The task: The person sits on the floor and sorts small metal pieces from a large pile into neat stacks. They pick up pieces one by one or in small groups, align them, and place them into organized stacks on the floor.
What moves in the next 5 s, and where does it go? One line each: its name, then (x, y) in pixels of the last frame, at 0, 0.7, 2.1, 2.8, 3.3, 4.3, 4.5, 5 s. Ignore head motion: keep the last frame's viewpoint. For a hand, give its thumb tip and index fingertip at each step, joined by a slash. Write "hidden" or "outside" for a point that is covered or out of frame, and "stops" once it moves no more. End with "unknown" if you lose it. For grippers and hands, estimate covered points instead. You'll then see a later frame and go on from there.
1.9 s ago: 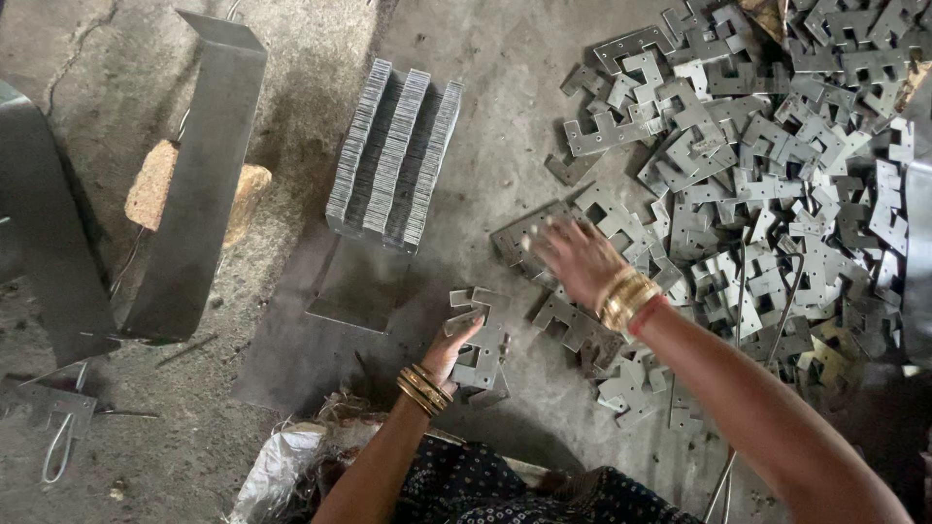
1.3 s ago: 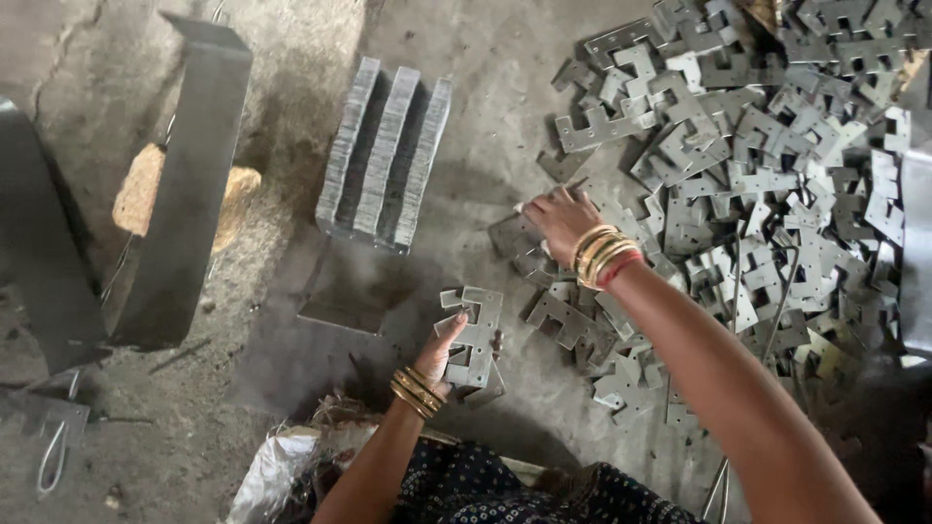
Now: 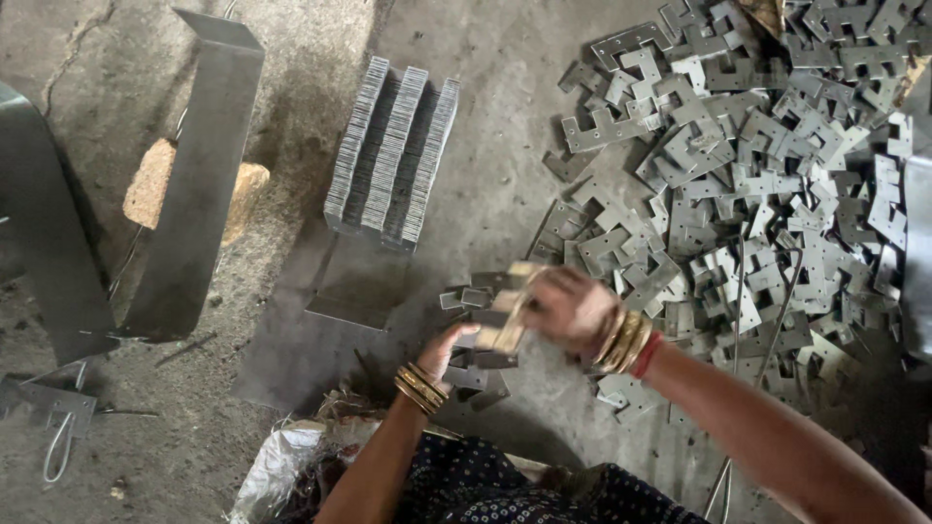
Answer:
bunch of E-shaped metal plates: (481, 349) (470, 339) (459, 332) (381, 244) (379, 254) hidden hidden hidden
bunch of E-shaped metal plates: hidden hidden hidden hidden hidden (530, 255) (524, 261) (532, 309)
left hand: (465, 323)/(483, 324) (462, 330)/(471, 324) (468, 324)/(471, 313) (377, 264)/(371, 213) (380, 261)/(322, 177) (541, 284)/(498, 240) (532, 279)/(498, 256) (518, 270)/(528, 281)
right hand: (531, 314)/(517, 303) (602, 216)/(610, 193) (537, 301)/(529, 270) (456, 302)/(464, 246) (383, 294)/(408, 250) (671, 300)/(653, 273) (662, 291)/(636, 259) (657, 297)/(633, 267)

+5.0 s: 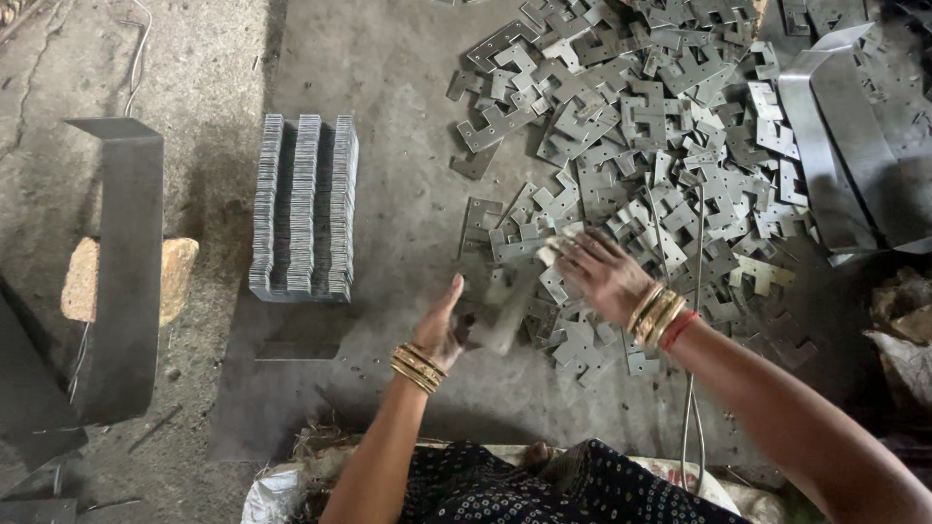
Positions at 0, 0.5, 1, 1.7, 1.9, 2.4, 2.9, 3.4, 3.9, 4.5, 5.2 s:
bunch of E-shaped metal plates: (478, 320) (475, 328) (465, 331) (464, 342) (463, 343) (464, 346) (458, 342) (451, 346) (450, 356) stops
left hand: (452, 287)/(470, 293) (458, 316)/(453, 301) (442, 308)/(459, 302) (445, 327)/(450, 317) (431, 322)/(447, 318) (420, 318)/(469, 322) (410, 317)/(440, 323) (406, 320)/(438, 325) (407, 322)/(459, 329) (412, 324)/(434, 333) (421, 328)/(443, 328)
right hand: (586, 280)/(555, 258) (600, 256)/(562, 246) (532, 310)/(523, 281) (586, 260)/(571, 230) (590, 265)/(564, 234) (589, 273)/(571, 245) (515, 269)/(519, 241) (529, 295)/(494, 266) (540, 309)/(507, 288) (538, 315)/(505, 307) (526, 295)/(498, 282)

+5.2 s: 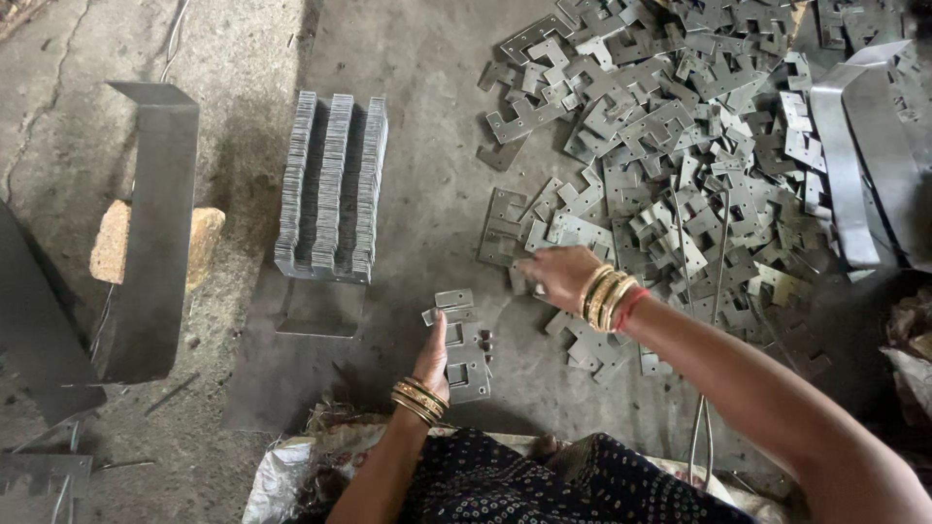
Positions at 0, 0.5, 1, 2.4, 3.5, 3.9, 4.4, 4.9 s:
bunch of E-shaped metal plates: (463, 346) (469, 341) (480, 349) (481, 351) (484, 355) (484, 356) (487, 352) (491, 352)
left hand: (438, 315)/(457, 317) (417, 311)/(439, 315) (432, 305)/(456, 320) (447, 313)/(491, 327) (460, 316)/(496, 329) (457, 314)/(457, 317) (455, 307)/(506, 333) (479, 326)/(478, 320)
right hand: (545, 289)/(517, 275) (579, 305)/(573, 281) (580, 323)/(564, 303) (601, 296)/(603, 285) (584, 344)/(585, 309) (601, 348)/(583, 317) (632, 316)/(607, 304) (588, 331)/(615, 291)

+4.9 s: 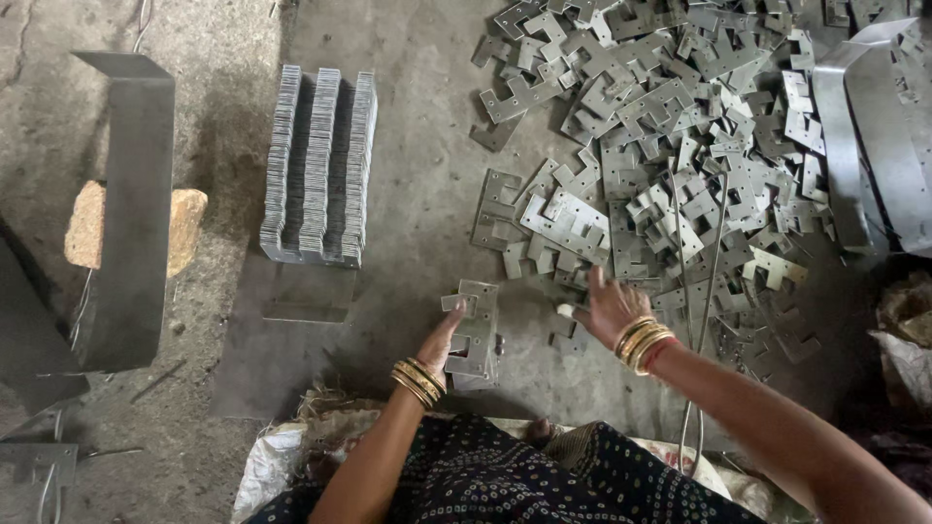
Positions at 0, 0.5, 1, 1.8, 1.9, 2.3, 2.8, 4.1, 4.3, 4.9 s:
left hand: (462, 309)/(460, 303) (460, 310)/(477, 313) (443, 309)/(467, 320) (454, 313)/(465, 313) (449, 311)/(459, 306) (462, 325)/(476, 322) (436, 308)/(475, 323) (455, 315)/(472, 313) (452, 319)/(469, 311) (456, 327)/(472, 320)
right hand: (571, 312)/(598, 272) (574, 334)/(579, 308) (519, 355)/(499, 334) (559, 276)/(551, 253) (546, 289)/(530, 269) (556, 279)/(567, 238) (524, 305)/(523, 268) (562, 287)/(548, 275) (545, 307)/(535, 280) (536, 301)/(536, 274)

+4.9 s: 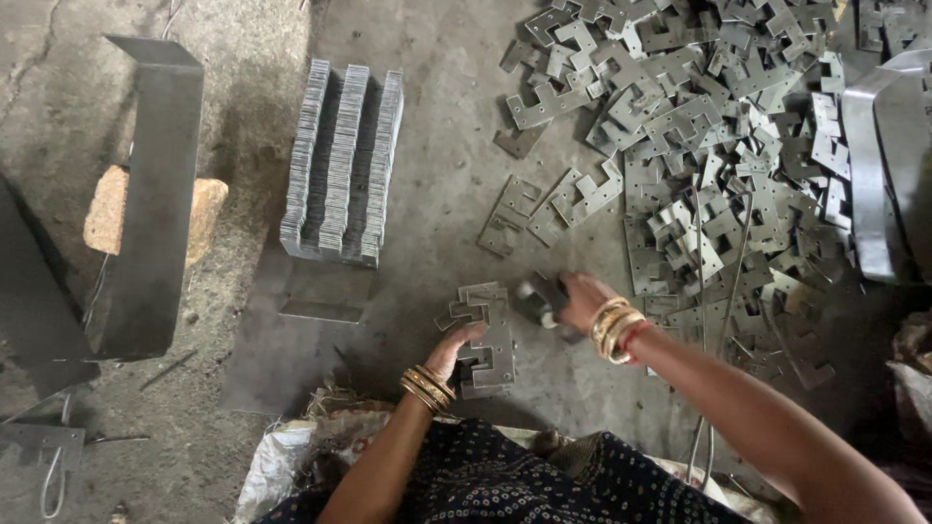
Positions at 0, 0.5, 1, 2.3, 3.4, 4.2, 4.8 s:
bunch of E-shaped metal plates: (485, 338) (488, 336) (568, 347) (560, 331) (348, 269) hidden hidden
long wire tongs: (714, 328) (714, 328) (714, 328) (714, 328) hidden (833, 278) (849, 268)
left hand: (472, 329)/(487, 324) (489, 335)/(496, 325) (527, 357)/(533, 341) (535, 338)/(546, 314) (343, 297)/(353, 234) (458, 324)/(480, 303) (481, 313)/(490, 297)
right hand: (555, 308)/(556, 281) (546, 320)/(538, 297) (559, 376)/(583, 314) (562, 355)/(589, 323) (701, 362)/(739, 339) (815, 274)/(829, 271) (830, 270)/(850, 256)

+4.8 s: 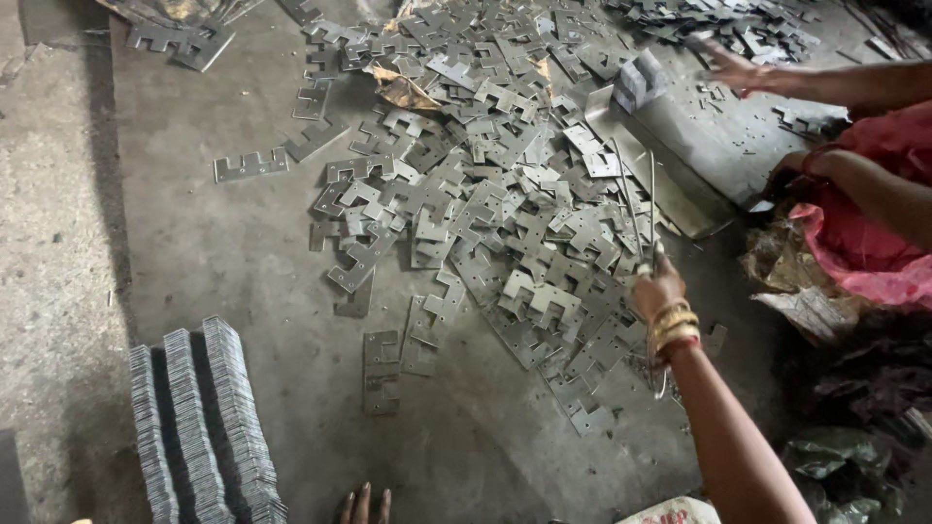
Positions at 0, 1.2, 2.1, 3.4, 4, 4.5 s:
long wire tongs: (648, 269) (637, 245) (576, 370) (688, 347) (715, 445) (613, 454)
left hand: (387, 497)/(388, 473) (386, 493)/(389, 470) (387, 489)/(395, 462) (445, 509)/(460, 484) outside/(475, 508) outside/(477, 510)
right hand: (642, 273)/(651, 251) (626, 255)/(649, 228) (563, 387)/(587, 343) (678, 344)/(689, 324) (697, 441)/(716, 407) (615, 494)/(626, 447)

